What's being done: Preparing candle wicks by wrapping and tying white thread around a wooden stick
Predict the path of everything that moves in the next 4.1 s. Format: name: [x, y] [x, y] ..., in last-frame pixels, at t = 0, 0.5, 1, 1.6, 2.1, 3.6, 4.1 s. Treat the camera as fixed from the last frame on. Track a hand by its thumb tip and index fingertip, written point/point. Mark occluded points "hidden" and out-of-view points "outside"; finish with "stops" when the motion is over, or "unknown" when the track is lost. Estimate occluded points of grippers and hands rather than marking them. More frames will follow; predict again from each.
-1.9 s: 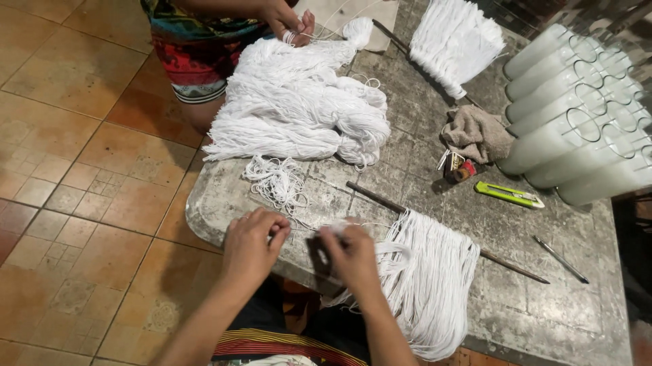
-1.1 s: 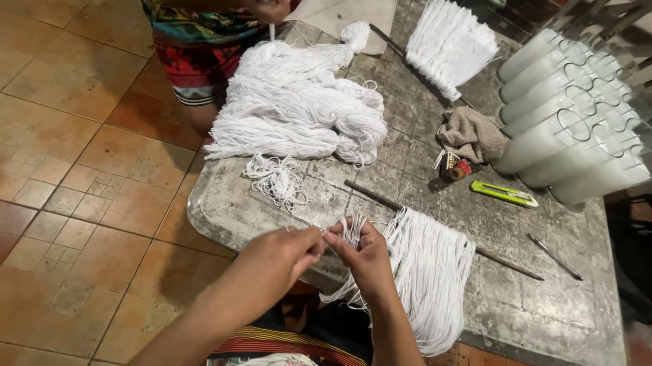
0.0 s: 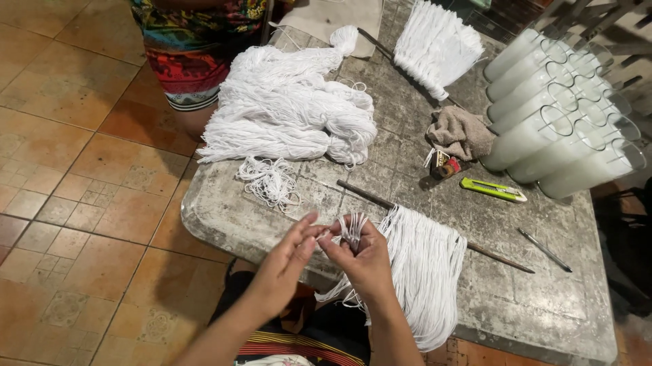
bunch of white wick thread loops: [352, 231] [357, 234] [353, 235] [459, 215] [452, 222] [367, 236] [376, 256]
left hand: [314, 237]/[317, 210] [316, 243]/[317, 241] [317, 248]/[319, 240] [280, 248]/[289, 239] [272, 235]/[272, 229] [307, 253]/[305, 255] [328, 271]/[331, 260]
right hand: [323, 242]/[335, 228] [328, 242]/[338, 226] [325, 242]/[335, 225] [444, 208]/[450, 201] [440, 212]/[451, 217] [327, 242]/[324, 232] [340, 268]/[343, 253]

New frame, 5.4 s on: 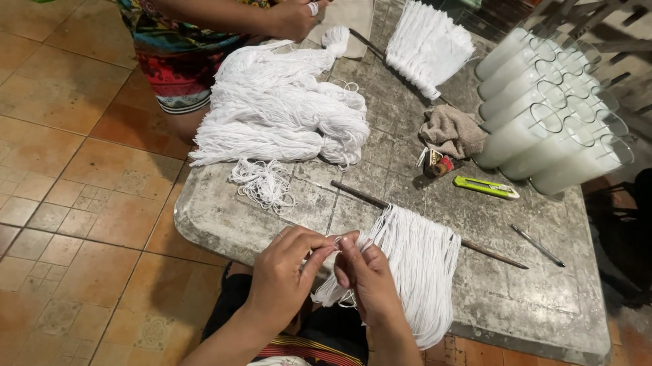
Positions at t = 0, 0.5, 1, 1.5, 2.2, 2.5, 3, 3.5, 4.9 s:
bunch of white wick thread loops: [359, 247] [345, 251] [349, 250] [359, 253] [347, 247] [338, 256] [345, 260] [342, 267] [349, 247]
left hand: [331, 252]/[328, 242] [318, 240]/[320, 248] [313, 239]/[316, 245] [304, 235]/[307, 238] [305, 255]/[302, 249] [316, 254]/[317, 243] [324, 277]/[318, 274] [326, 263]/[322, 270] [304, 285]/[292, 301]
right hand: [342, 241]/[338, 256] [341, 244]/[322, 250] [333, 249]/[336, 269] [334, 253]/[338, 255] [328, 251]/[329, 253] [332, 256]/[317, 252] [380, 232]/[336, 222] [370, 241]/[336, 227] [378, 218]/[348, 201]

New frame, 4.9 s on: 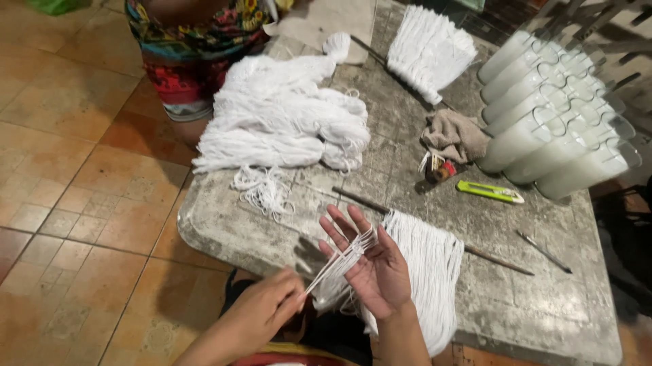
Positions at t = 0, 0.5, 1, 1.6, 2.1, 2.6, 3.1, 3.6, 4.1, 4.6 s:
bunch of white wick thread loops: [349, 255] [331, 209] [359, 176] outside outside outside outside outside outside outside
left hand: [305, 294]/[293, 310] [259, 241]/[257, 240] [275, 192]/[275, 191] outside outside outside outside outside outside outside
right hand: [378, 227]/[348, 209] [308, 211]/[304, 211] [337, 178]/[343, 186] outside outside outside outside outside outside outside

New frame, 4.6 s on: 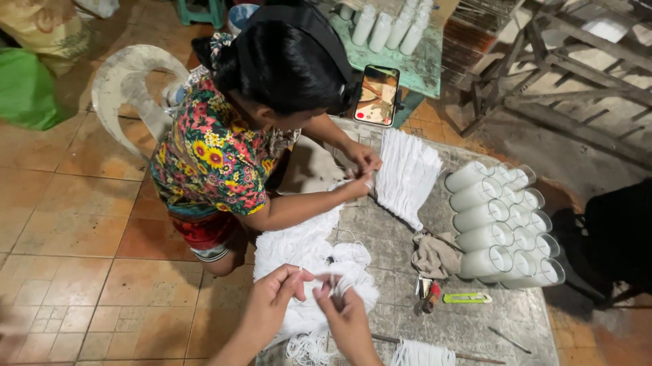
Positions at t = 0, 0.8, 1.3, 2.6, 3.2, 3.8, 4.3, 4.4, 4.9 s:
bunch of white wick thread loops: [340, 289] [350, 259] [353, 252] [397, 319] [453, 362] outside outside outside outside
left hand: [299, 274]/[312, 282] [320, 272]/[322, 259] [325, 262]/[327, 263] [362, 333]/[362, 340] outside outside outside outside outside
right hand: [316, 289]/[315, 281] [324, 261]/[320, 260] [327, 252]/[320, 251] [373, 320]/[361, 312] [431, 360]/[429, 365] outside/[411, 365] outside outside outside

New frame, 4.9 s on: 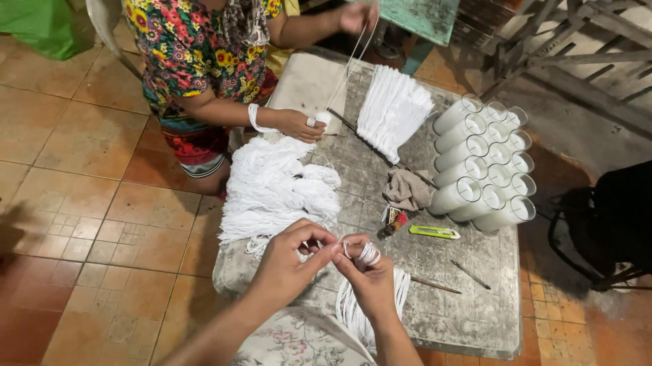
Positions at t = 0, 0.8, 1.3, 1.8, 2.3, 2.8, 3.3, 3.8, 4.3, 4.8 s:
bunch of white wick thread loops: [369, 255] [368, 253] [358, 251] [355, 247] [443, 228] [412, 237] [370, 243] [356, 222] [362, 229] [342, 230]
left hand: [337, 246]/[335, 247] [334, 259]/[328, 255] [328, 252]/[318, 248] [326, 250]/[318, 241] [271, 238]/[278, 235] [261, 228]/[262, 227] [327, 237]/[332, 224] [323, 256]/[327, 256] [320, 247]/[327, 236] [320, 255]/[334, 243]
right hand: [333, 255]/[331, 251] [340, 255]/[340, 258] [331, 251]/[328, 254] [331, 242]/[330, 244] [436, 219]/[432, 220] [405, 235]/[403, 236] [384, 220]/[361, 225] [320, 228]/[316, 226] [334, 242]/[337, 243] [300, 246]/[300, 241]

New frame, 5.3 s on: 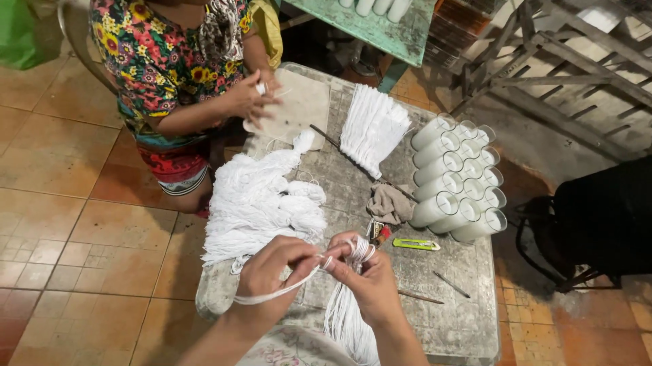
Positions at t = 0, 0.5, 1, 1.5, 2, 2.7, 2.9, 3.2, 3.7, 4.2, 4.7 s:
bunch of white wick thread loops: [360, 250] [353, 249] [349, 253] [339, 255] [341, 260] [344, 250] [354, 258] [348, 278] [323, 267] [333, 266] [331, 266]
left hand: [315, 260]/[315, 248] [319, 257]/[316, 257] [322, 263]/[326, 252] [307, 259]/[311, 265] [302, 255]/[306, 260] [300, 259]/[298, 265] [304, 271]/[299, 279] [303, 280]/[299, 286] [309, 254]/[309, 255] [321, 272]/[319, 271] [319, 270]/[324, 266]
right hand: [326, 264]/[329, 262] [323, 258]/[329, 257] [327, 261]/[321, 258] [323, 255]/[336, 273] [317, 265]/[321, 272] [307, 265]/[312, 268] [314, 264]/[334, 242] [314, 265]/[320, 262] [322, 264]/[307, 271] [350, 241]/[336, 240] [330, 257]/[323, 269]

